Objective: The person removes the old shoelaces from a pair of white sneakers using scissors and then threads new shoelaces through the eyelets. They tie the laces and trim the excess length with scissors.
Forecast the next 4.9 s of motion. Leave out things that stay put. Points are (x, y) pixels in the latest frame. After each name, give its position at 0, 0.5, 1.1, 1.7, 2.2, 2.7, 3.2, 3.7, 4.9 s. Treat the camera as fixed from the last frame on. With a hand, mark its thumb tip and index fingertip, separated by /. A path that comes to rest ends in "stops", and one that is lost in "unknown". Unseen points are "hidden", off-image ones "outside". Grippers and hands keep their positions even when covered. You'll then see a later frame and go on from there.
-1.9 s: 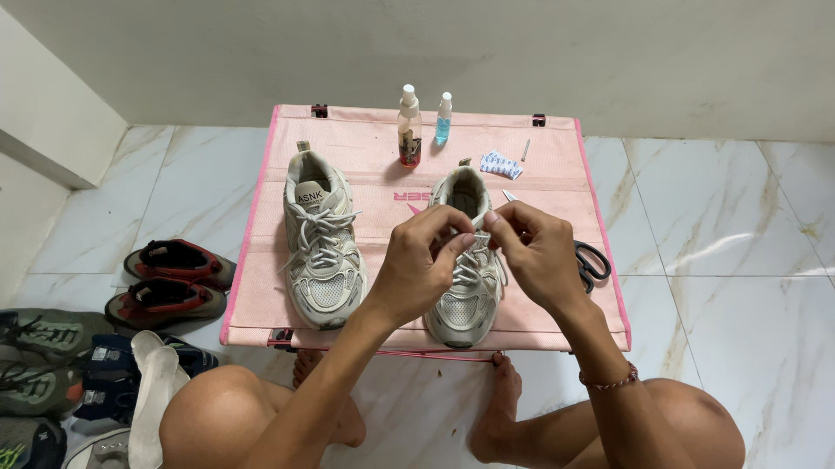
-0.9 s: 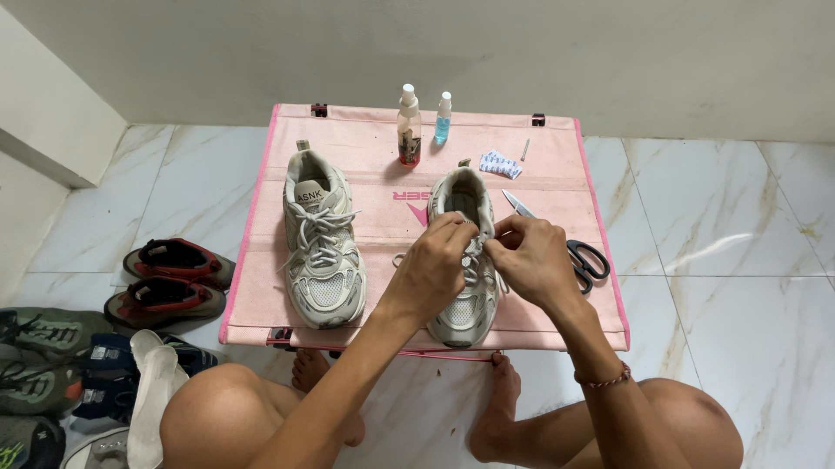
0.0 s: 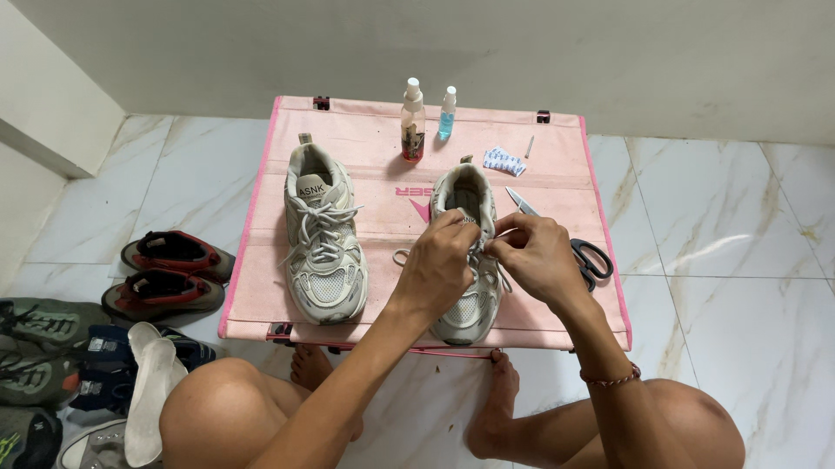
white shoelace: (479, 264) (477, 261) (480, 262) (485, 257) (486, 252) (481, 255) (490, 247) stops
left hand: (453, 248)/(476, 243) (456, 242)/(469, 222) (454, 244)/(478, 210) (462, 243)/(479, 212) (464, 242)/(480, 217) (464, 244)/(479, 215) (467, 243)/(483, 206) (449, 245)/(483, 211) (441, 250)/(480, 202)
right hand: (498, 249)/(486, 236) (490, 244)/(483, 232) (490, 241)/(487, 238) (508, 240)/(500, 223) (526, 218)/(530, 217) (486, 249)/(486, 237) (543, 202)/(544, 201) (562, 189)/(570, 187) (558, 187)/(567, 172)

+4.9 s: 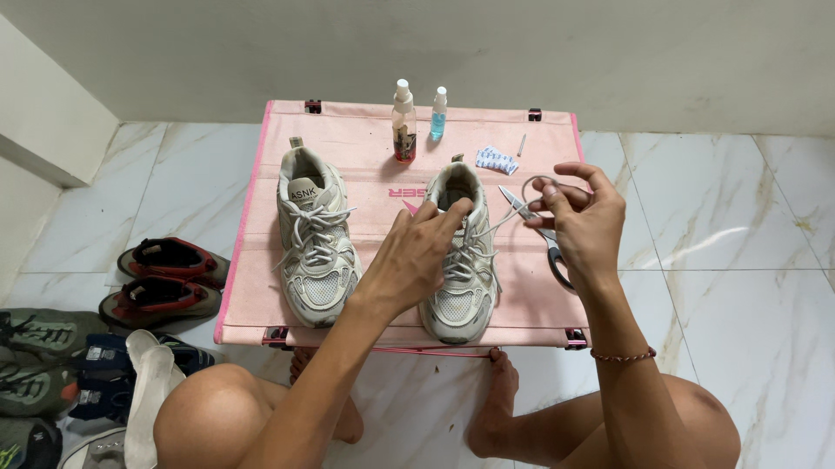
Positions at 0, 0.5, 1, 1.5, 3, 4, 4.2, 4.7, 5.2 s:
white shoelace: (478, 242) (463, 255) (465, 255) (464, 255) (494, 251) (491, 261) (486, 247) (457, 254) (456, 256)
left hand: (434, 250)/(470, 202) (447, 234)/(446, 240) (457, 240)/(453, 243) (438, 254)/(451, 243) (514, 269)/(525, 245) (444, 244)/(453, 237) (434, 236)/(458, 198) (432, 247)/(448, 222) (433, 241)/(447, 227)
right hand: (547, 185)/(556, 170) (473, 239)/(477, 243) (474, 247)/(474, 246) (489, 234)/(490, 230) (523, 231)/(502, 249) (608, 166)/(568, 185) (546, 186)/(524, 189) (462, 221)/(452, 221) (469, 232)/(457, 227)

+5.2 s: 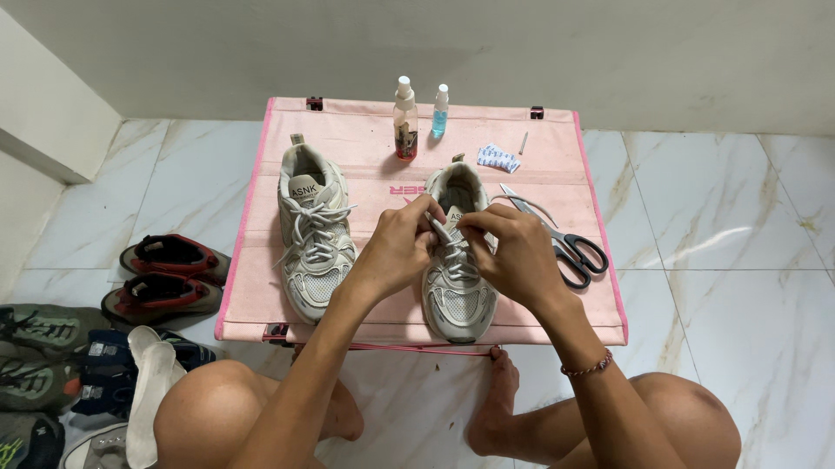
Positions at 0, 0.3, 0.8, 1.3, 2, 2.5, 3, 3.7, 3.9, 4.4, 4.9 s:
white shoelace: (457, 254) (455, 255) (454, 258) (455, 257) (454, 253) (452, 245) (445, 237) (437, 237) (448, 244) (470, 253) (472, 254)
left hand: (434, 239)/(448, 225) (436, 235)/(449, 225) (437, 233)/(448, 225) (441, 241)/(445, 209) (437, 236)/(424, 267) (405, 205)/(410, 208) (357, 169)/(356, 171) (338, 141)/(350, 139) (433, 188)/(430, 199) (469, 227)/(467, 225) (468, 222)/(467, 225)
right hand: (470, 231)/(458, 225) (464, 227)/(458, 223) (457, 236)/(449, 229) (457, 236)/(446, 228) (479, 214)/(462, 208) (487, 213)/(470, 205) (471, 222)/(461, 214) (489, 233)/(494, 218) stops

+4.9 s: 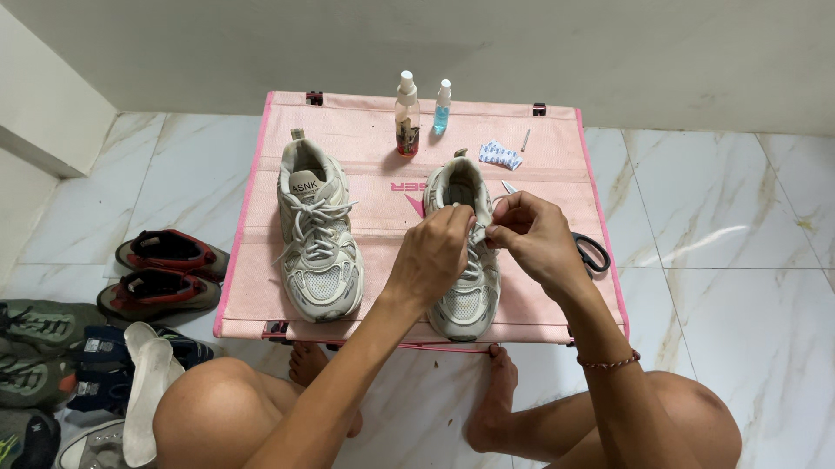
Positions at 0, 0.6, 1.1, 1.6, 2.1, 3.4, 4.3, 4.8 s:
white shoelace: (474, 251) (475, 251) (477, 253) (491, 231) (476, 244) (481, 246) (487, 257) (462, 255)
left hand: (470, 220)/(469, 223) (476, 219)/(471, 221) (477, 223)/(476, 227) (462, 232)/(483, 211) (461, 232)/(480, 202) (482, 245)/(509, 208) (432, 223)/(448, 193) (438, 236)/(448, 219)
right hand: (488, 233)/(491, 219) (488, 227)/(492, 213) (485, 233)/(491, 217) (627, 191)/(615, 183) (496, 225)/(494, 220) (505, 238)/(496, 207) (570, 180)/(547, 207) (461, 206)/(455, 198)

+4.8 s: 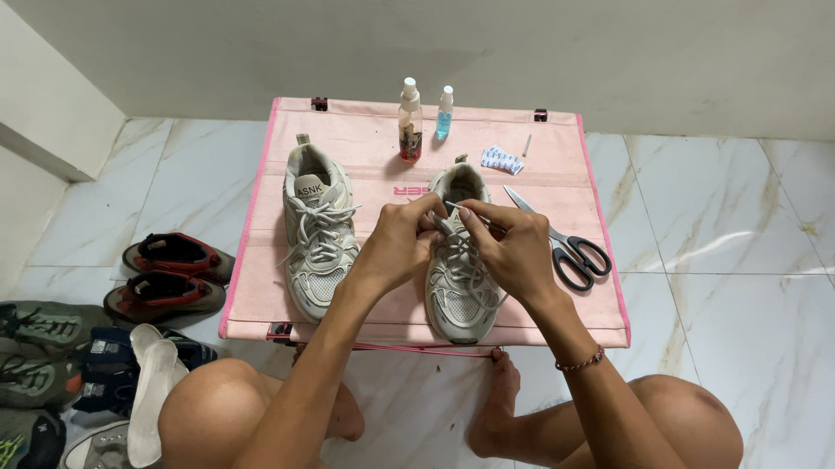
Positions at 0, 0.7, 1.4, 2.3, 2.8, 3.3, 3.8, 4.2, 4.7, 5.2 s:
white shoelace: (463, 258) (459, 258) (455, 240) (454, 242) (460, 244) (457, 243) (461, 252) stops
left hand: (440, 239)/(450, 222) (443, 236)/(442, 214) (354, 216)/(346, 182) (378, 211)/(390, 201) (436, 225)/(439, 222) (406, 222)/(415, 200) (445, 272)/(441, 270) (451, 272)/(446, 278) (446, 278)/(452, 264) (448, 276)/(451, 271)
right hand: (462, 209)/(457, 202) (457, 227)/(447, 215) (484, 213)/(475, 199) (482, 241)/(458, 209) (496, 247)/(462, 218) (514, 229)/(493, 213) (480, 278)/(481, 274) (477, 276)/(479, 271) (484, 277)/(490, 276) (487, 280)/(490, 270)

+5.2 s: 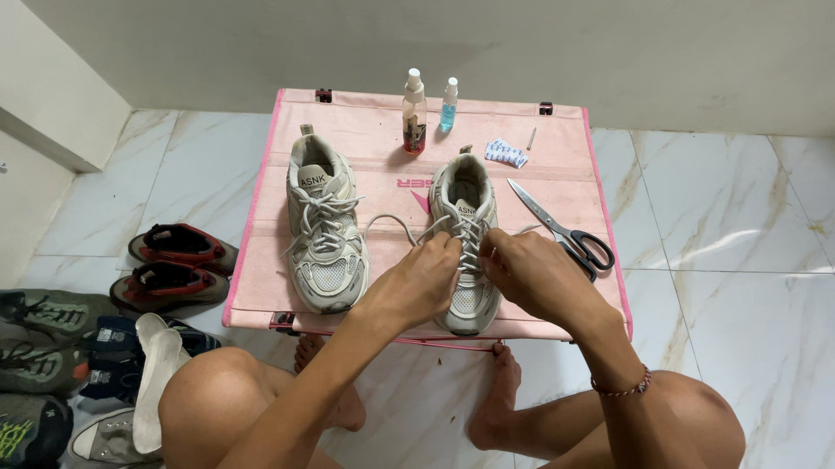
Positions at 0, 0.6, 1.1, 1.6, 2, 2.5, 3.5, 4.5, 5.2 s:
left hand: (450, 268)/(453, 264) (445, 277)/(452, 270) (452, 281)/(454, 268) (447, 262)/(441, 265) (453, 260)/(450, 266) (452, 250)/(448, 252) (454, 238)/(453, 242) (457, 239)/(454, 236) (459, 233)/(456, 231)
right hand: (490, 273)/(493, 263) (488, 275)/(491, 270) (496, 272)/(494, 256) (487, 265)/(489, 261) (487, 272)/(493, 271) (487, 260)/(487, 252) (489, 245)/(488, 242) (496, 233)/(489, 229) (485, 228)/(491, 227)

